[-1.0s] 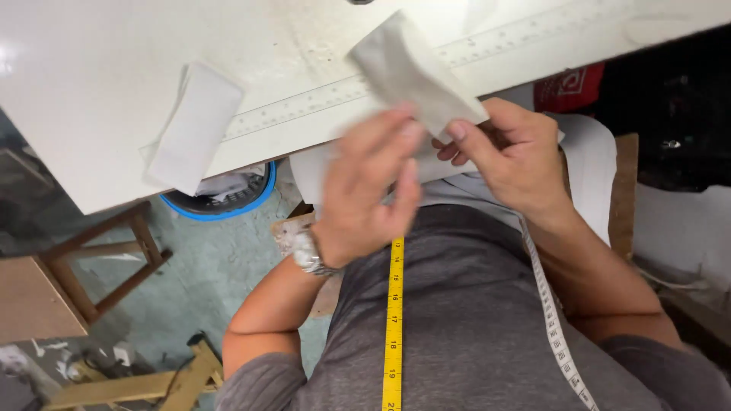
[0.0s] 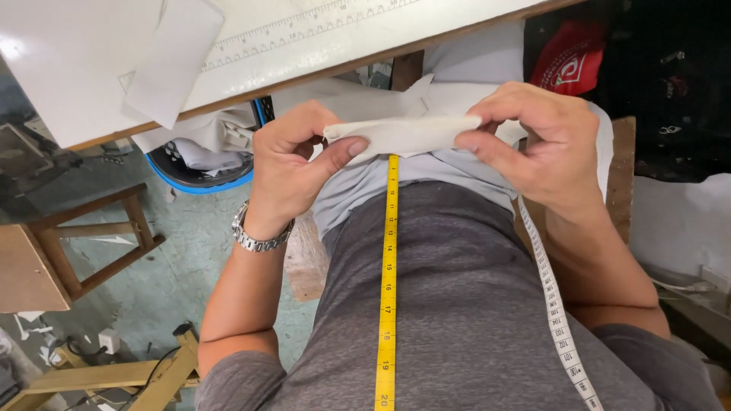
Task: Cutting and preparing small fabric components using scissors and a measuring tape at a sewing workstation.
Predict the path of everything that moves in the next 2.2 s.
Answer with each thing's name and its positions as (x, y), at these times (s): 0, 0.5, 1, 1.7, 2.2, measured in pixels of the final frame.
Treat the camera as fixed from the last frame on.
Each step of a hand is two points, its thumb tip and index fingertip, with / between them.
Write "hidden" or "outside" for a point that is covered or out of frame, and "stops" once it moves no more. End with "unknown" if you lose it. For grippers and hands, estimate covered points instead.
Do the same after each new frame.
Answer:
small off-white fabric piece: (402, 134) (389, 111) (349, 43) outside outside
left hand: (361, 142)/(349, 146) (323, 100)/(321, 103) outside outside outside
right hand: (458, 140)/(469, 125) (441, 135)/(440, 124) outside outside outside

